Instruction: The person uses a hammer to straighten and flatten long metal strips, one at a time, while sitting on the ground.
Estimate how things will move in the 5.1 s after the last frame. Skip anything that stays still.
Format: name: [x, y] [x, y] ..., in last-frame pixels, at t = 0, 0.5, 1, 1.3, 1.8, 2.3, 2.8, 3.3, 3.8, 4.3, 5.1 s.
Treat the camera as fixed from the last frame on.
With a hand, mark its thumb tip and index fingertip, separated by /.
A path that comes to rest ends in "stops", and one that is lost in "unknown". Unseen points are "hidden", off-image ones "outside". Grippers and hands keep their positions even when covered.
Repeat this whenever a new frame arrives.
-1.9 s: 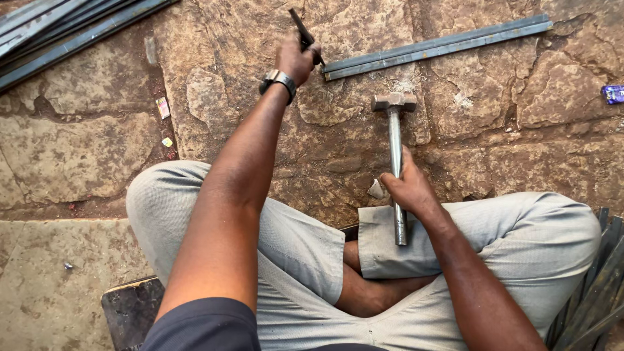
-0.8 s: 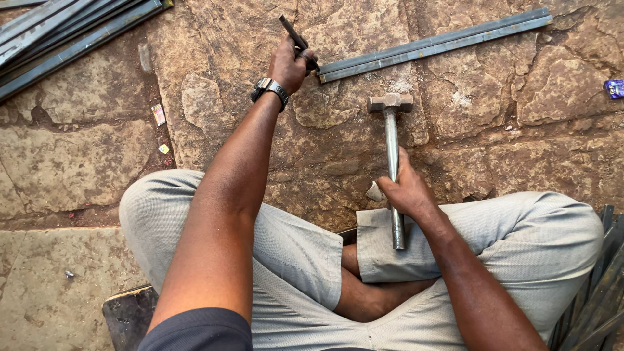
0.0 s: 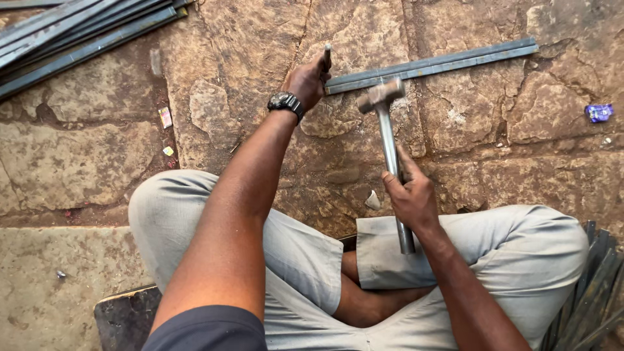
steel-handled hammer: [389, 148] [474, 88] [399, 147] [403, 169] [399, 164] [399, 163] [400, 161] [529, 116] [418, 130] [385, 145] hidden
dark metal punch: [327, 62] [328, 66] [309, 48] [321, 49] [325, 54] [325, 54] [329, 57] [349, 69] [333, 54] outside [228, 25]
pair of flat metal strips: [431, 65] [431, 65] [431, 65] [431, 65] [431, 65] [431, 65] [431, 65] [431, 65] [431, 65] [431, 65] [426, 84]
left hand: [318, 71]/[325, 58] [324, 73]/[328, 66] [316, 59]/[315, 49] [328, 61]/[326, 53] [330, 72]/[331, 63] [328, 72]/[331, 63] [329, 73]/[332, 66] [337, 76]/[351, 67] [326, 61]/[332, 52] outside [239, 15]/[241, 19]
right hand: [387, 176]/[404, 148] [403, 146]/[444, 114] [395, 174]/[413, 142] [391, 192]/[410, 164] [390, 189]/[410, 157] [390, 190]/[411, 158] [391, 189]/[412, 157] [436, 174]/[438, 170] [407, 161]/[428, 131] [364, 172]/[383, 149] [370, 101]/[362, 87]

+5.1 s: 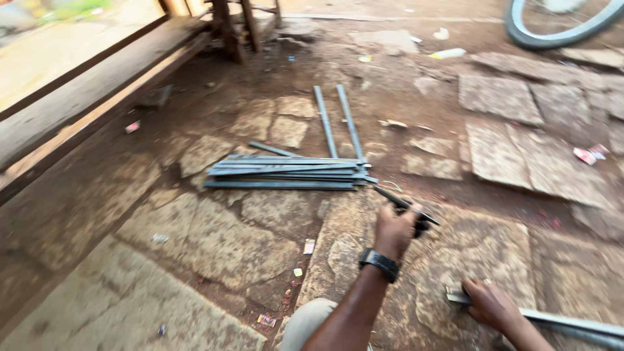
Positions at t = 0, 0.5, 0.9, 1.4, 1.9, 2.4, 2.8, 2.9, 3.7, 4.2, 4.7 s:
dark metal punch: [406, 206] [419, 195] [410, 188] [406, 222] [426, 227] [442, 201] [409, 168] [406, 165] [404, 170] [394, 165] [408, 177]
pair of flat metal strips: [551, 320] [486, 296] hidden hidden hidden hidden hidden hidden hidden hidden hidden
pair of flat metal strips: hidden hidden hidden hidden hidden hidden [261, 167] [261, 167] [284, 187] [425, 261] [426, 270]
left hand: [418, 205]/[415, 206] [428, 195]/[424, 197] [420, 189]/[420, 191] [420, 219]/[419, 224] [438, 233]/[433, 233] [452, 213]/[445, 208] [422, 179]/[413, 174] [419, 174]/[409, 172] [419, 175]/[416, 186] [406, 164]/[403, 167] [423, 179]/[418, 180]
right hand: [474, 306]/[469, 289] [478, 303]/[477, 285] [512, 320]/[513, 300] outside outside [456, 286]/[458, 262] [346, 195]/[341, 176] [334, 182]/[331, 163] [355, 210]/[360, 207] [528, 302]/[534, 295] [537, 327]/[532, 320]

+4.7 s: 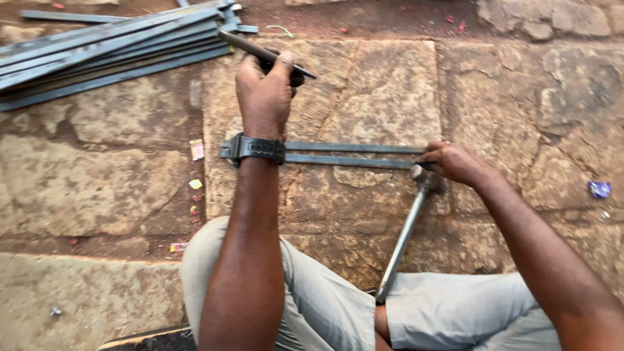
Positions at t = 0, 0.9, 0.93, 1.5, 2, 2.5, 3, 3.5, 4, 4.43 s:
steel-handled hammer: [409, 222] [409, 222] [409, 222] [409, 222] [409, 222] [409, 222] [409, 222] [452, 212] [460, 175] [471, 174]
dark metal punch: [268, 56] [352, 140] [352, 139] [351, 136] [349, 134] [348, 129] [350, 129] [359, 134] [350, 119] [345, 115]
pair of flat metal strips: [327, 154] [333, 147] [333, 147] [333, 145] [333, 143] [324, 139] [325, 142] [322, 145] [320, 142] [315, 135]
left hand: [287, 54]/[283, 55] [340, 147]/[342, 141] [340, 146]/[342, 141] [346, 147]/[342, 139] [347, 145]/[339, 138] [341, 138]/[339, 134] [344, 143]/[339, 131] [348, 144]/[348, 136] [349, 144]/[345, 129] [345, 138]/[340, 124]
right hand: [427, 170]/[424, 164] [435, 155]/[440, 146] [436, 154]/[441, 145] [443, 149]/[451, 133] [443, 144]/[454, 126] [463, 141]/[470, 125] [404, 231]/[422, 225] [449, 208]/[435, 209] [455, 179]/[448, 175] [470, 174]/[458, 171]

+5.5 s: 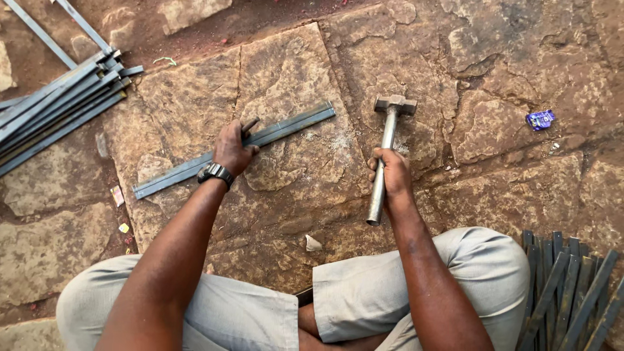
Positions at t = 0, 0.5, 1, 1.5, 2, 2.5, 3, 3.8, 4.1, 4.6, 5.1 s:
steel-handled hammer: [386, 148] [389, 148] [389, 148] [389, 150] [386, 151] [383, 131] [382, 124] [399, 166] stops
dark metal punch: [247, 128] [297, 83] [307, 79] [307, 81] [320, 79] [328, 89] [329, 91] [314, 84] [315, 84] [325, 84] [317, 84]
left hand: [255, 147]/[245, 137] [311, 93]/[305, 89] [320, 89]/[312, 80] [319, 90]/[314, 83] [323, 95]/[323, 82] [324, 97]/[326, 86] [324, 99]/[328, 86] [322, 98]/[320, 86] stops
right hand: [378, 151]/[374, 148] [382, 146]/[374, 146] [380, 149]/[374, 144] [381, 151]/[374, 145] [380, 150]/[372, 149] [375, 157]/[390, 133] [375, 148]/[391, 111] [385, 174]/[409, 149] [385, 176]/[409, 150] stops

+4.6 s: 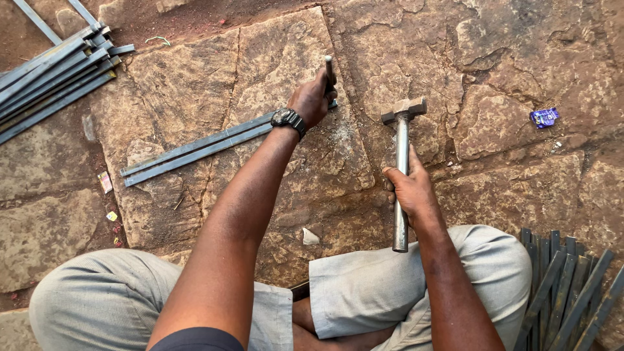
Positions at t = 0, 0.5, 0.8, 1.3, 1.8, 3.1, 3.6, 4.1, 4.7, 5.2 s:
steel-handled hammer: [402, 163] [403, 164] [404, 165] [453, 121] [399, 161] [399, 171] [399, 168] [400, 166] [403, 167] [397, 137]
dark metal punch: [330, 74] [321, 73] [324, 74] [340, 82] [322, 78] [298, 96] [301, 93] [314, 67] [318, 70] [333, 79]
pair of flat metal strips: [229, 139] [229, 139] [229, 139] [229, 139] [229, 139] [280, 121] stops
left hand: [328, 91]/[328, 77] [327, 90]/[327, 78] [327, 91]/[328, 77] [331, 95]/[340, 80] [320, 92]/[322, 76] [294, 114]/[287, 105] [298, 112]/[294, 101] [324, 77]/[321, 71] [326, 83]/[323, 71] [329, 87]/[326, 73]
right hand: [388, 173]/[414, 147] [387, 174]/[416, 149] [387, 175]/[417, 150] [404, 169]/[447, 130] [388, 171]/[409, 143] [378, 174]/[404, 153] [379, 174]/[404, 152] [382, 173]/[409, 150] [382, 176]/[413, 152] [386, 170]/[411, 135]

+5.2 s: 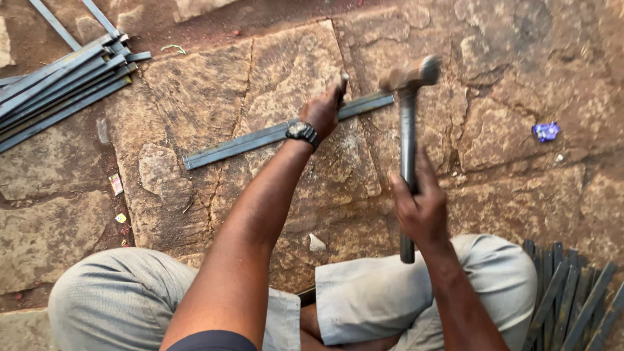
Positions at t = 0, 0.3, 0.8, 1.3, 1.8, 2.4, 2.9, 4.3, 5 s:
steel-handled hammer: [408, 146] [402, 120] [411, 188] [407, 183] [409, 185] [485, 139] [407, 188] [397, 182] [397, 181]
dark metal punch: [342, 90] [342, 92] [313, 85] [324, 89] [328, 89] [346, 96] [306, 84] [313, 92] [323, 73]
pair of flat metal strips: [290, 130] [290, 130] [290, 130] [290, 130] [290, 130] [290, 130] [290, 130] [344, 105] [347, 101]
left hand: [338, 97]/[336, 84] [334, 101]/[337, 94] [328, 94]/[324, 88] [334, 103]/[330, 91] [337, 104]/[332, 90] [335, 108]/[340, 95] [311, 100]/[312, 87] [316, 113]/[309, 99] [333, 83]/[325, 76]
right hand: [397, 178]/[421, 145] [382, 165]/[414, 131] [398, 198]/[423, 171] [391, 193]/[417, 168] [393, 195]/[420, 170] [399, 184]/[419, 156] [393, 197]/[414, 169] [378, 192]/[410, 170] [379, 194]/[414, 169]

